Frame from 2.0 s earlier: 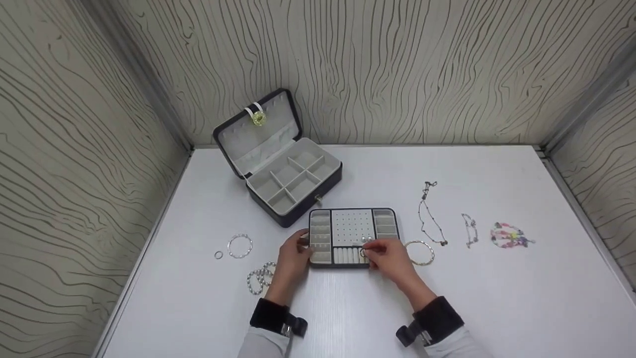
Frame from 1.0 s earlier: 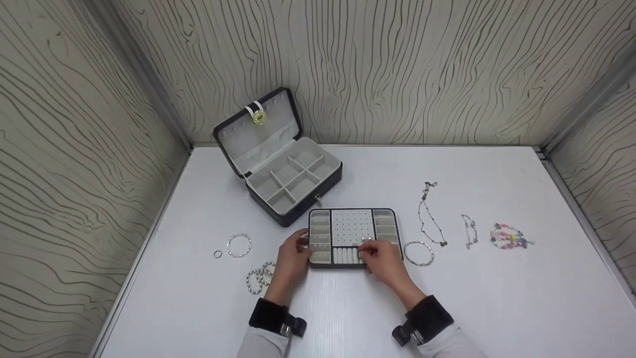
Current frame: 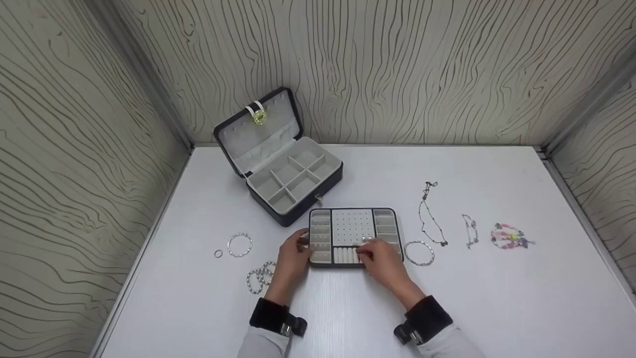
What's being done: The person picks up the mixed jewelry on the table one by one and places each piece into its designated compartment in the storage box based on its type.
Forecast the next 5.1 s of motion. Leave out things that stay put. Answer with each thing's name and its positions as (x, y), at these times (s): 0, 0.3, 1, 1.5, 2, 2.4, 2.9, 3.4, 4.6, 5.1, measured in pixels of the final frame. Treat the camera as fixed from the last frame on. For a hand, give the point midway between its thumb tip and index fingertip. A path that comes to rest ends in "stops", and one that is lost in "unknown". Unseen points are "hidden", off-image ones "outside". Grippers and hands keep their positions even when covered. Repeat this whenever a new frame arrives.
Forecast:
small silver ring: (218, 254) (218, 254) (218, 254) (218, 254) (218, 254) (218, 254) (218, 254) (218, 254) hidden (231, 249)
left hand: (318, 247) (319, 246) (319, 246) (319, 246) (319, 246) (318, 248) (280, 250) (225, 262) (226, 268) (240, 258)
right hand: (366, 262) (368, 262) (401, 247) (407, 243) stops

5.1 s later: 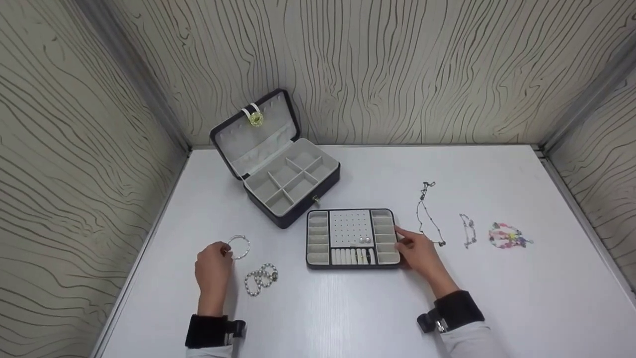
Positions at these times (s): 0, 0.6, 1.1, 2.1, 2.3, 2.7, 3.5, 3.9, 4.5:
small silver ring: (229, 252) (281, 241) (332, 251) (349, 252) stops
left hand: (238, 260) (289, 248) (339, 261) (357, 261) (358, 261) (362, 259) (354, 263) (325, 255) (317, 264)
right hand: (404, 243) (404, 243) (404, 243) (404, 243) (404, 243) (403, 243) (404, 243) (404, 244) (406, 260)

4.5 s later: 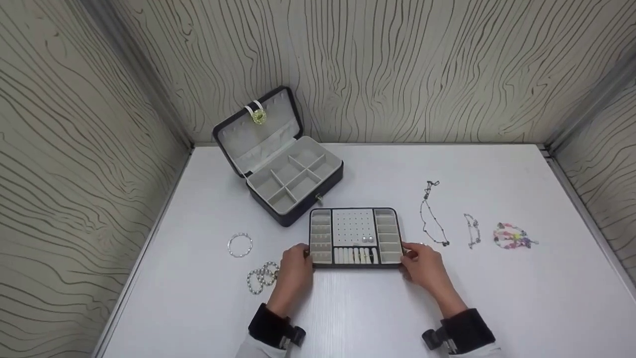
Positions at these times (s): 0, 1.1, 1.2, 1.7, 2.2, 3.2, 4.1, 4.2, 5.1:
gray jewelry tray insert: (355, 238) (373, 216) (375, 213) (382, 200) (386, 192) stops
dark jewelry box with hinged lid: (284, 166) (284, 166) (284, 166) (284, 166) (284, 166) (283, 166) (281, 174) (282, 176) (303, 186)
left hand: (320, 263) (342, 242) (344, 240) (352, 227) (357, 220) (276, 208) (260, 217) (258, 218) (266, 223)
right hand: (409, 260) (427, 239) (428, 236) (431, 227) (435, 221) (393, 223) (365, 234) (364, 234) (362, 229)

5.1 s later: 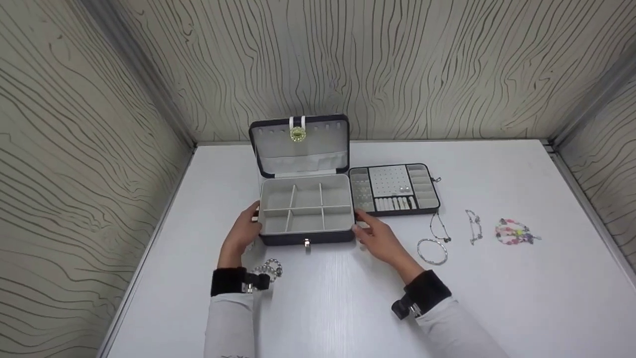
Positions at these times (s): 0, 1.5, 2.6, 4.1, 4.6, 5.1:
silver bangle: (432, 252) (423, 254) (427, 254) (394, 229) (347, 214) (338, 217)
right hand: (363, 226) (440, 249) (449, 255) (410, 232) (365, 221) (351, 219)

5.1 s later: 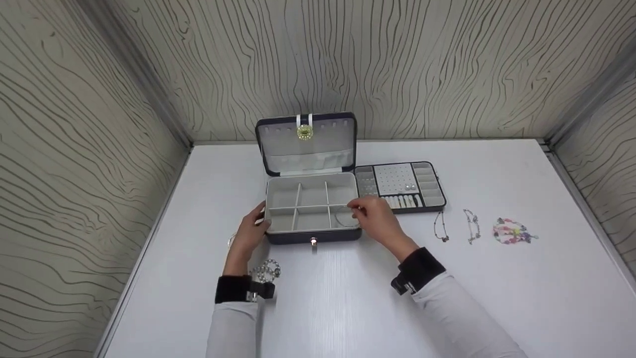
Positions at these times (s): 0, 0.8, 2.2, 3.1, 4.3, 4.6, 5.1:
right hand: (358, 217) (351, 224) (396, 224) (500, 240) (503, 247) (503, 245) (521, 233)

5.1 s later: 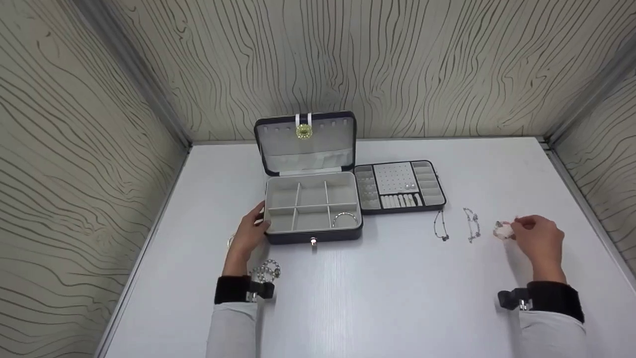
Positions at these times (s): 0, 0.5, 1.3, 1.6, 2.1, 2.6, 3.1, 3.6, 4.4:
colorful beaded bracelet: (505, 230) (503, 222) (470, 206) (417, 202) (365, 181) (346, 181) (344, 189) stops
right hand: (521, 231) (533, 212) (490, 187) (439, 184) (376, 163) (353, 165) (353, 183) (353, 198) (359, 203)

